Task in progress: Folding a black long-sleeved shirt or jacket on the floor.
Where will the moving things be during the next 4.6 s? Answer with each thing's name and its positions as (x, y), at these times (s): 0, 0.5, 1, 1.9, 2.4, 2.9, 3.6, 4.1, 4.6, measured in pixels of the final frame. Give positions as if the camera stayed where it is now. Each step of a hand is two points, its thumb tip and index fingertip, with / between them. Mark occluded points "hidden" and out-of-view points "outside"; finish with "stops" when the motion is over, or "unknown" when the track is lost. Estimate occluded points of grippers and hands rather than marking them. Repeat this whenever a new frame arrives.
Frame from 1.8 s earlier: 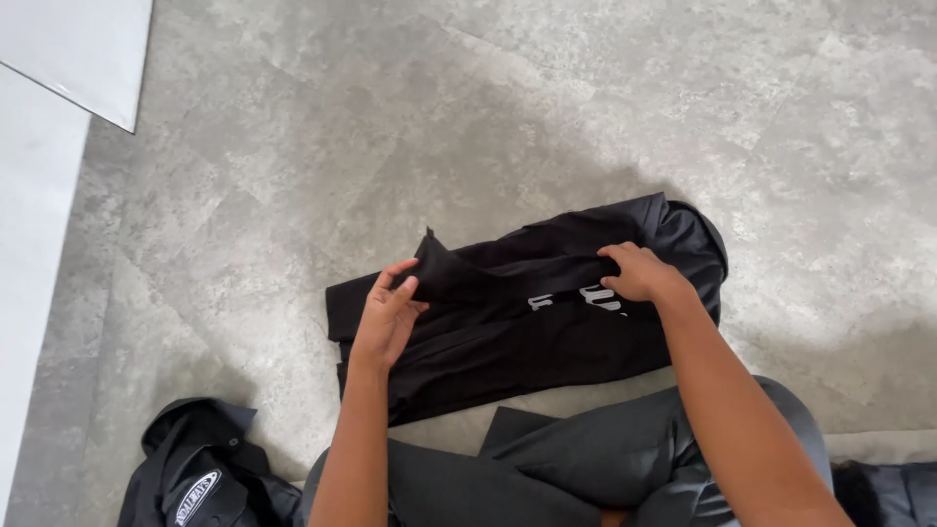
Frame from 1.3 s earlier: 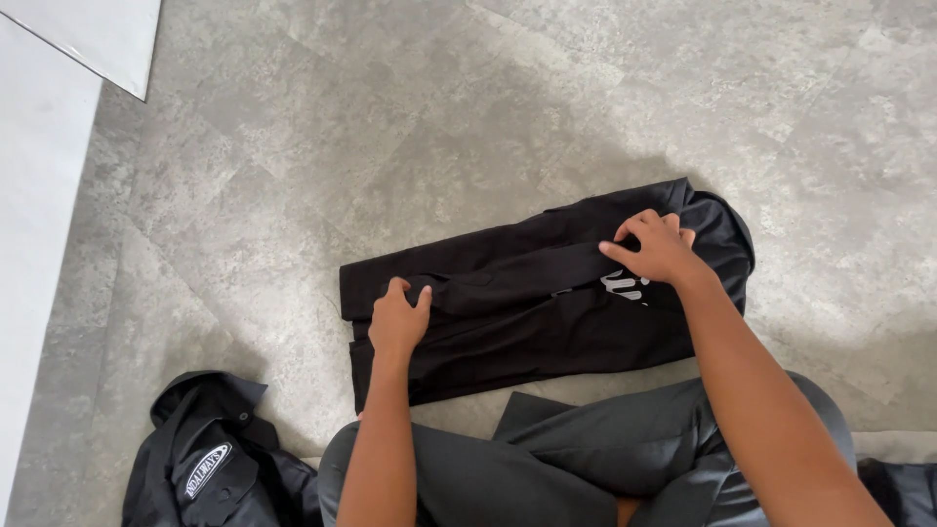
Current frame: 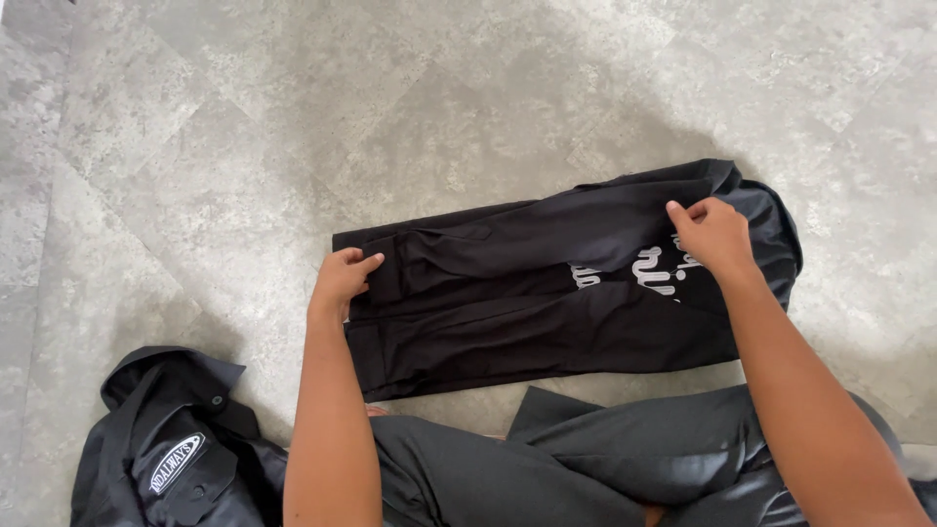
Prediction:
black collared shirt with white lettering: (571, 283) (566, 281) (568, 282) (583, 276) (589, 276) (590, 282) (591, 284) (602, 282) (632, 278)
left hand: (380, 256)/(369, 256) (373, 245)/(368, 246) (371, 253)/(368, 258) (358, 263)/(327, 275) (382, 268)/(354, 280) (384, 267)/(364, 282) (392, 267)/(378, 276) (449, 247)/(440, 235) (527, 311)/(496, 267)
right hand: (673, 208)/(686, 223) (592, 243)/(593, 209) (659, 198)/(683, 169) (635, 240)/(643, 201) (450, 306)/(459, 260) (431, 303)/(439, 265) (433, 303)/(442, 264) (505, 231)/(478, 229) (511, 247)/(525, 231)

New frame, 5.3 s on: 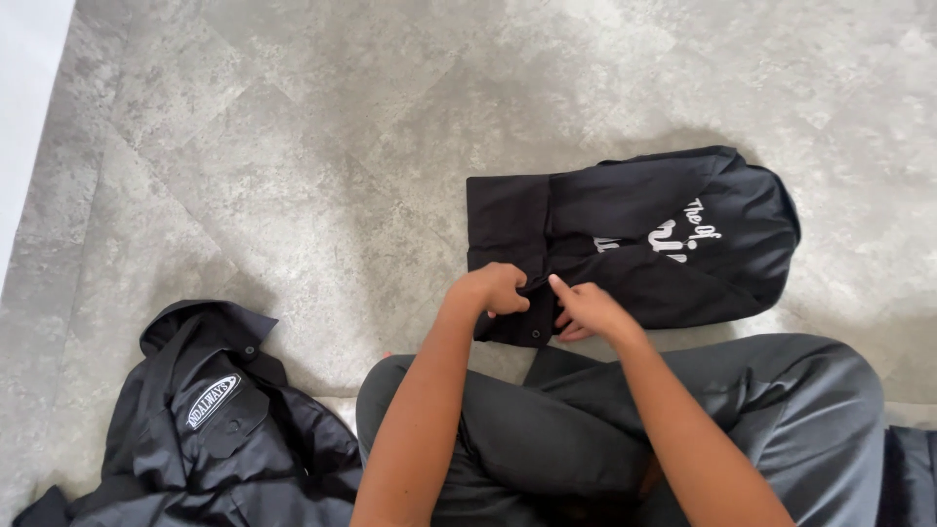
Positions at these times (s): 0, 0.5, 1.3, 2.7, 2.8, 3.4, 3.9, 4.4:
black collared shirt with white lettering: (632, 244) (635, 250) (632, 245) (630, 247) (631, 247) (630, 253) (621, 258) (581, 258)
left hand: (525, 303)/(517, 303) (521, 323)/(512, 333) (485, 333)/(480, 332) (498, 261)/(468, 263) (494, 256)/(469, 263) (492, 257)/(470, 264) (485, 243)/(469, 254) (442, 248)/(429, 254)
right hand: (548, 274)/(557, 307) (542, 306)/(543, 298) (548, 306)/(561, 281) (503, 296)/(507, 260) (503, 295)/(507, 260) (625, 253)/(632, 218) (673, 209)/(671, 210) (749, 211)/(744, 228)

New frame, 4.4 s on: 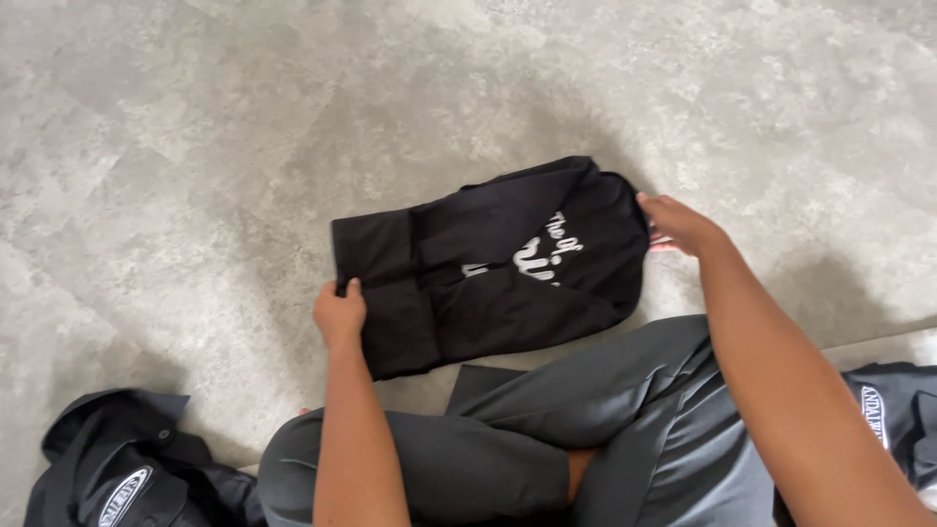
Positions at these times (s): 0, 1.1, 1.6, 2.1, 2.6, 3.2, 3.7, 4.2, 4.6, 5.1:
black collared shirt with white lettering: (492, 265) (536, 242) (529, 247) (523, 250) (529, 249) (526, 255) (490, 267) (469, 290) (474, 264) (467, 258)
left hand: (353, 281)/(344, 288) (555, 197)/(552, 182) (585, 258)/(574, 208) (633, 296)/(597, 237) (625, 317)/(609, 279) (562, 185)/(566, 168) (452, 205)/(431, 200) (392, 279)/(380, 270) (384, 227)/(389, 243) (403, 239)/(398, 225)
right hand: (636, 192)/(640, 207) (621, 203)/(620, 213) (616, 207)/(616, 215) (604, 210)/(610, 226) (611, 211)/(629, 218) (557, 260)/(581, 258) (552, 215)/(553, 207) (517, 242)/(525, 228) (528, 201)/(524, 197) (518, 229)/(514, 201)

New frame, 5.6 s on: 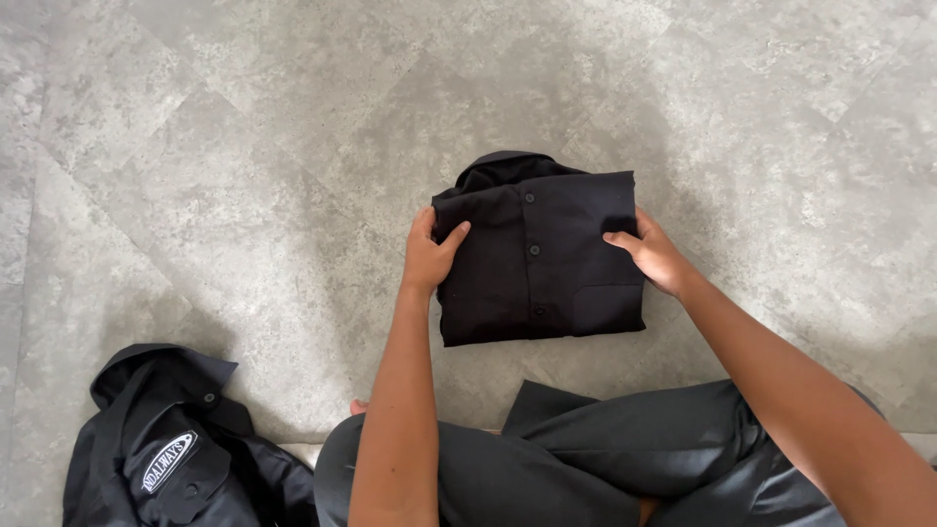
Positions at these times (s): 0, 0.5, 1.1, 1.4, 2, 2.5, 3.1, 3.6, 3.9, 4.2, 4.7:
black collared shirt with white lettering: (537, 253) (536, 245) (536, 243) (534, 240) (534, 242) (555, 240) stops
left hand: (470, 220)/(458, 211) (461, 203)/(454, 202) (452, 182)/(452, 175) (451, 180)/(445, 165) (451, 182)/(449, 197) (544, 204)/(523, 171) (498, 194)/(476, 162) (534, 226)/(526, 192) (467, 241)/(446, 223) (518, 302)/(462, 276) (530, 367)/(526, 314)
right hand: (602, 240)/(600, 209) (611, 215)/(607, 202) (618, 225)/(612, 215) (616, 216)/(612, 207) (620, 215)/(616, 202) (581, 219)/(590, 178) (567, 240)/(571, 196) (568, 244)/(574, 200) (588, 247)/(596, 208) (612, 298)/(621, 251) (609, 369)/(601, 317)

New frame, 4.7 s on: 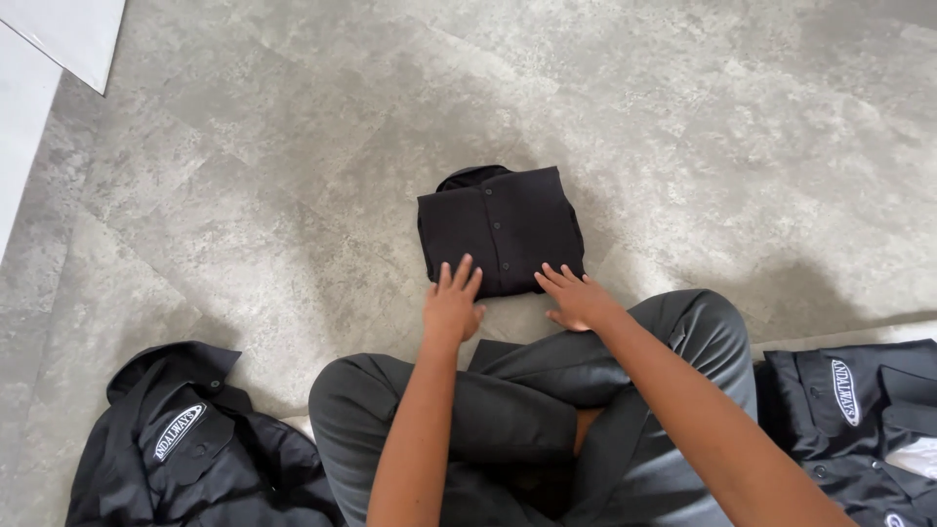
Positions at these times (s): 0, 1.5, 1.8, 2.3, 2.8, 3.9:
black collared shirt with white lettering: (499, 233) (507, 248) (513, 242) (532, 246) (527, 259) (535, 261)
left hand: (483, 307)/(477, 272) (456, 268)/(436, 278) (467, 264)/(455, 261) (450, 255)/(435, 268) (420, 223)/(439, 239) (420, 235)/(446, 253)
right hand: (548, 314)/(537, 278) (526, 292)/(533, 287) (503, 303)/(506, 272) (517, 293)/(513, 269) (482, 289)/(492, 271) (488, 257)/(494, 237)

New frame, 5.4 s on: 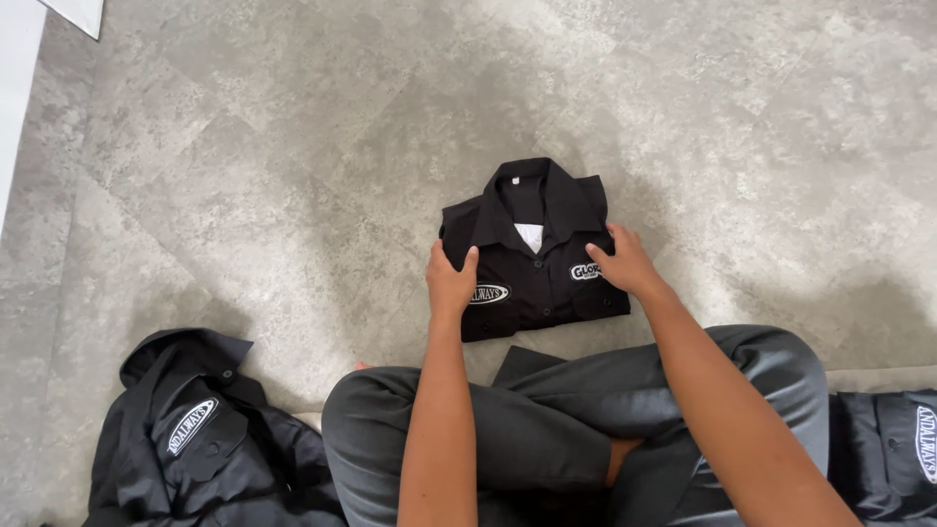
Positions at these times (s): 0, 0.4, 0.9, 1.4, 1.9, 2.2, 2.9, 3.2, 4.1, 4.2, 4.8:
black collared shirt with white lettering: (531, 256) (545, 278) (545, 275) (541, 271) (539, 272) (538, 270) (538, 271) (540, 270) (542, 266) (542, 268) (540, 281)
left hand: (474, 248)/(440, 243) (472, 242)/(448, 262) (470, 248)/(454, 247) (525, 264)/(504, 272) (520, 262)/(509, 269) (528, 253)/(507, 261) (524, 252)/(509, 269) (470, 245)/(445, 243) (493, 225)/(456, 242) (491, 230)/(460, 247) (494, 246)/(466, 259)
right hand: (585, 248)/(607, 230) (607, 282)/(619, 252) (594, 241)/(614, 231) (561, 242)/(580, 228) (559, 252)/(562, 247) (548, 253)/(558, 248) (546, 240)/(560, 250) (572, 233)/(583, 234) (598, 196)/(602, 218) (571, 212)/(588, 216) (579, 233)/(598, 238)

